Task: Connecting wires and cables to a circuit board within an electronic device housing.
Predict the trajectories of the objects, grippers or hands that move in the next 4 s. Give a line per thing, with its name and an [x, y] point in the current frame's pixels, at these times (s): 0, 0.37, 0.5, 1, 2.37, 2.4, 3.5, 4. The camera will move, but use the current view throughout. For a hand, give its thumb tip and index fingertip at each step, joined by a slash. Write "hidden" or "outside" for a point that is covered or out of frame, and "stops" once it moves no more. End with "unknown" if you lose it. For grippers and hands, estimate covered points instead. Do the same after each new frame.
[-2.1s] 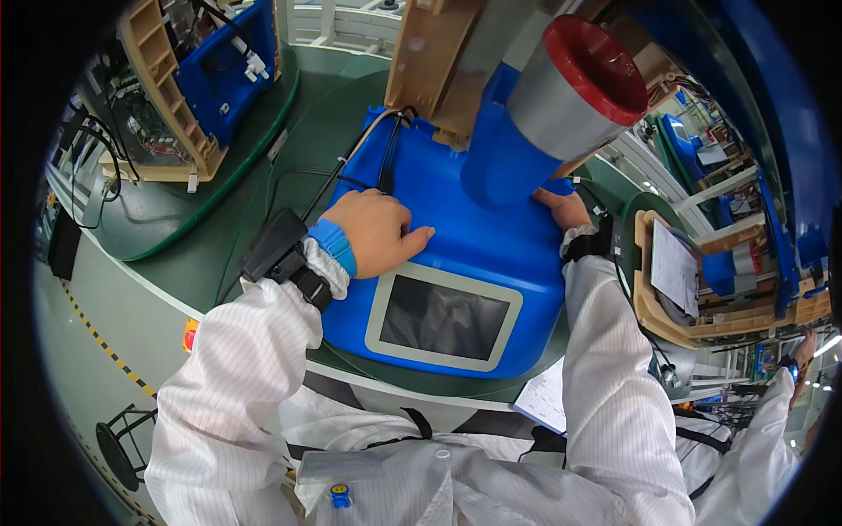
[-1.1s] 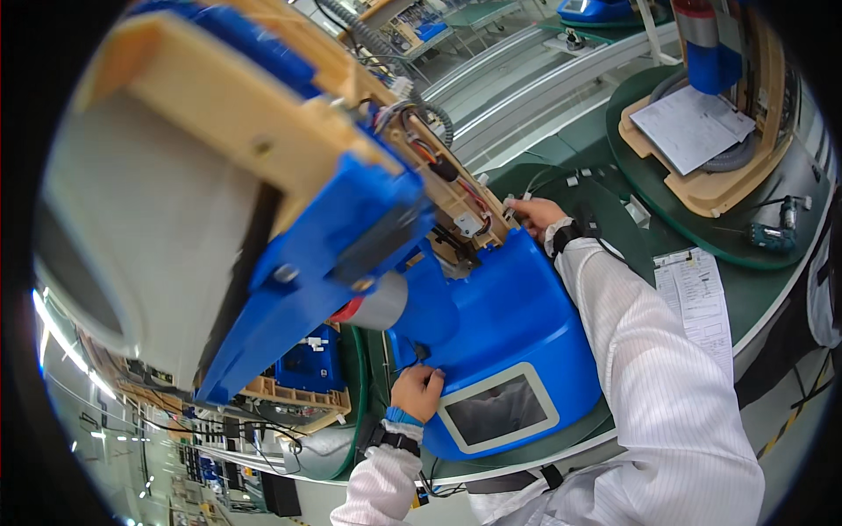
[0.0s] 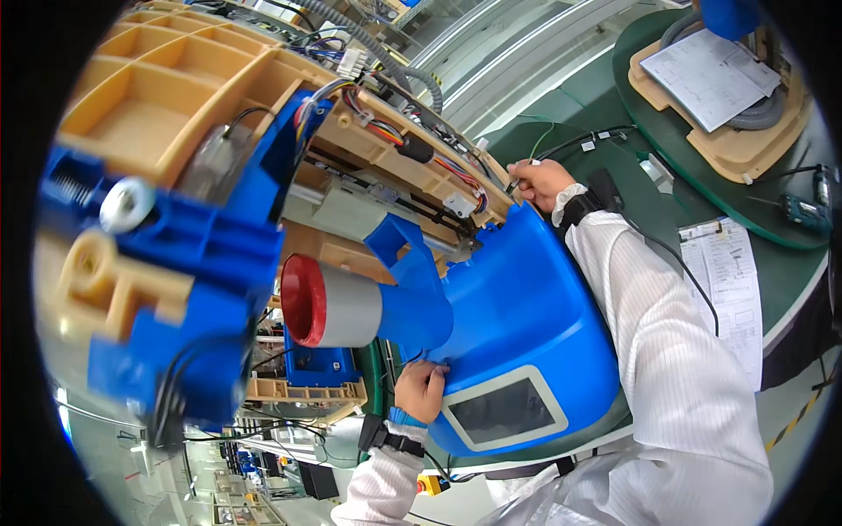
blue housing cover with screen: [516, 335] [499, 346] [499, 349] [474, 359] [504, 339] [503, 340] [479, 360] [476, 359]
left hand: [438, 372]/[444, 370] [443, 361]/[443, 366] [445, 361]/[445, 364] [438, 365]/[438, 363] [442, 354]/[449, 355] [443, 352]/[449, 354] [413, 310]/[390, 297] [393, 304]/[393, 296]
right hand: [509, 166]/[516, 167] [515, 225]/[530, 189] [513, 228]/[524, 196] [525, 244]/[534, 215] [603, 258]/[600, 247] [604, 258]/[599, 248] [564, 292]/[567, 276] [569, 287]/[570, 273]

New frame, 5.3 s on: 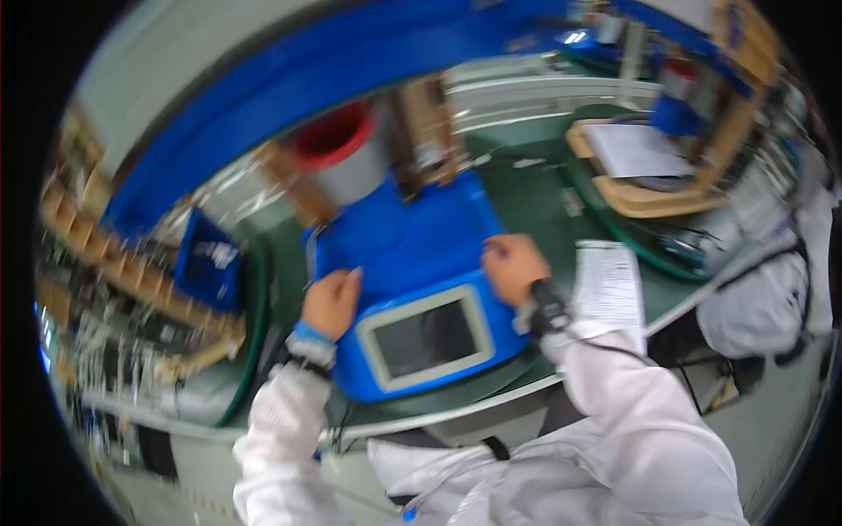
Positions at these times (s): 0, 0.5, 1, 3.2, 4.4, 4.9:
blue housing cover with screen: [410, 289] [397, 315] [421, 353] stops
left hand: [357, 273]/[351, 294] [374, 357]/[353, 337] outside unknown
right hand: [492, 252]/[492, 244] [478, 243]/[487, 229] [399, 433]/[373, 431] [426, 377]/[415, 372] [412, 383]/[395, 376] [425, 395]/[408, 388]

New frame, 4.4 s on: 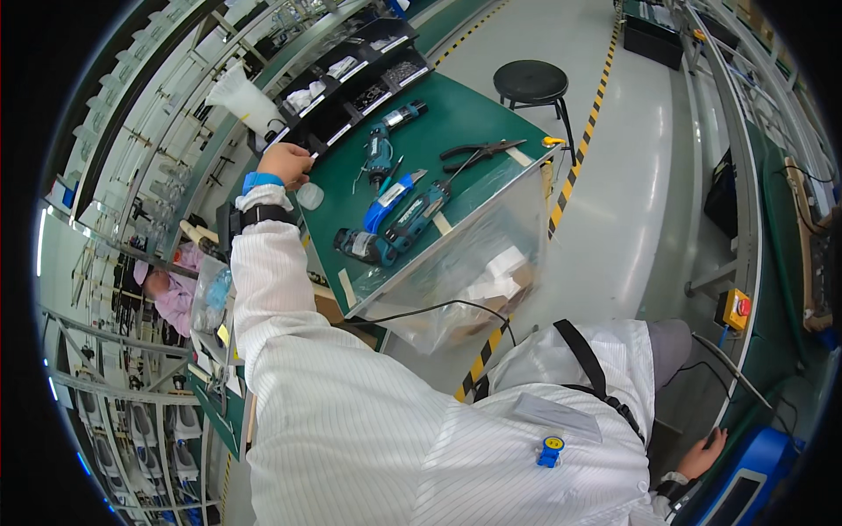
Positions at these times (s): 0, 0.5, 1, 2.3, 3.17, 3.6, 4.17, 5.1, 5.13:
green-topped wheeled cart: [221, 368] [221, 368] [221, 368] [221, 368] [221, 368] [265, 421] [310, 373] stops
left hand: [313, 160]/[313, 159] [596, 264]/[602, 253] [660, 410]/[657, 412] [614, 454]/[615, 452] [604, 464]/[608, 462] [612, 458]/[616, 455] [614, 455]/[618, 453] [601, 465]/[604, 459] [589, 470]/[591, 465]
right hand: [708, 441]/[718, 431] [701, 450]/[711, 440] [618, 516]/[621, 512] [265, 449]/[270, 448] [292, 412]/[293, 415] [303, 404]/[292, 404] [332, 490]/[345, 484] [234, 408]/[228, 402] [224, 410]/[217, 405]

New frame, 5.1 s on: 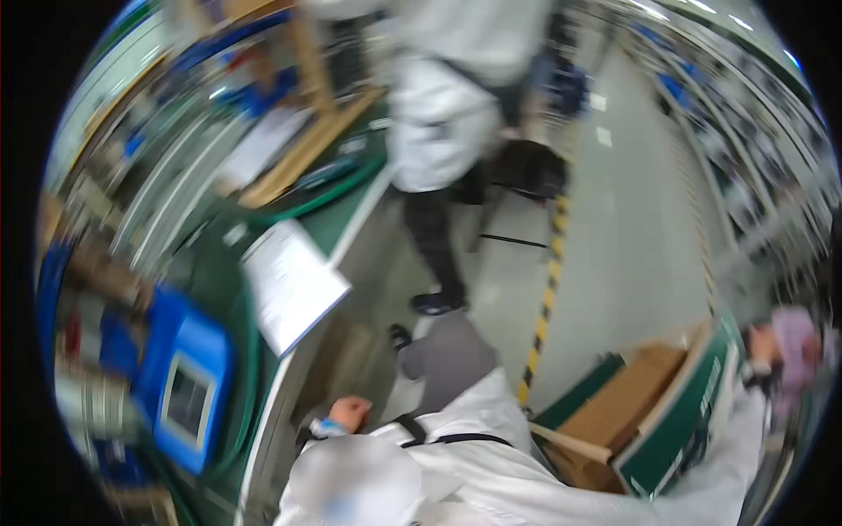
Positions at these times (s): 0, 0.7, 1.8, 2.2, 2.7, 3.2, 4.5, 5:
red-handled screwdriver: hidden [380, 407] [343, 450] [348, 428] [362, 429] [346, 437] [362, 433] [354, 441]
left hand: [370, 406]/[370, 409] [341, 420]/[352, 419] [333, 437]/[343, 440] [338, 410]/[345, 419] [350, 417]/[358, 422] [332, 432]/[341, 434] [344, 423]/[348, 432] [329, 437]/[335, 445]
right hand: [758, 328]/[764, 327] [383, 416]/[386, 397] [353, 466]/[358, 445] [625, 414]/[639, 410] [526, 487]/[548, 480] [548, 427]/[555, 425] [445, 372]/[428, 365] [428, 375]/[411, 370]

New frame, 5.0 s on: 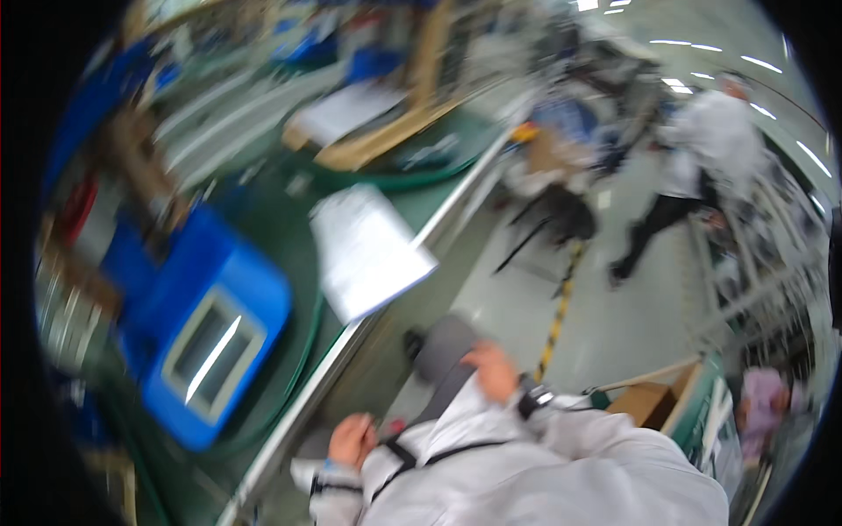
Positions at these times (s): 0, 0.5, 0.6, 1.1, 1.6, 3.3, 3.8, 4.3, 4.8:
red-handled screwdriver: [392, 427] [377, 441] [368, 448] [381, 442] [374, 437] [308, 472] hidden hidden hidden
left hand: [363, 420]/[368, 429] [352, 438]/[358, 448] [341, 447]/[347, 456] [356, 434]/[364, 438] [353, 433]/[361, 436] [269, 476]/[279, 489] [255, 337]/[266, 346] [272, 378]/[281, 381] [283, 325]/[278, 339]
right hand: [481, 370]/[465, 363] [458, 374]/[446, 364] [448, 376]/[436, 367] [475, 350]/[462, 339] [465, 342]/[450, 332] [359, 452]/[330, 445] [300, 380]/[300, 392] [291, 363]/[294, 369] [194, 501]/[184, 460]

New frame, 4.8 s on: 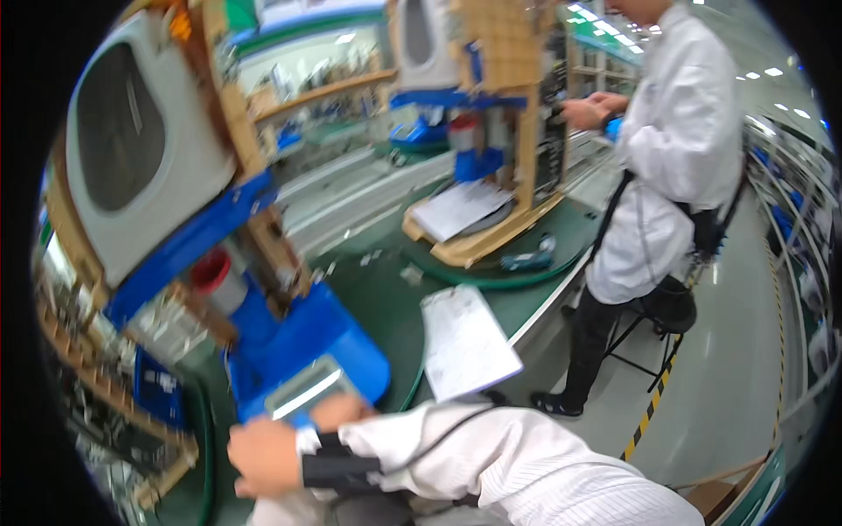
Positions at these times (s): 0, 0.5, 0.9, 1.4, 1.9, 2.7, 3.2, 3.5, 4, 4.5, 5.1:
red-handled screwdriver: hidden hidden hidden hidden hidden hidden [343, 331] [314, 330] [321, 323] stops
left hand: [373, 394]/[367, 403] [375, 441]/[374, 448] outside [173, 490]/[169, 489] unknown
right hand: [254, 490]/[259, 464] [317, 507]/[289, 496] [523, 383]/[521, 379] [573, 344]/[557, 330] [200, 435]/[180, 393] [171, 452]/[173, 424] [366, 323]/[359, 315] [363, 332]/[349, 330] [345, 299]/[346, 293] [350, 313]/[340, 301] [324, 327]/[308, 310]

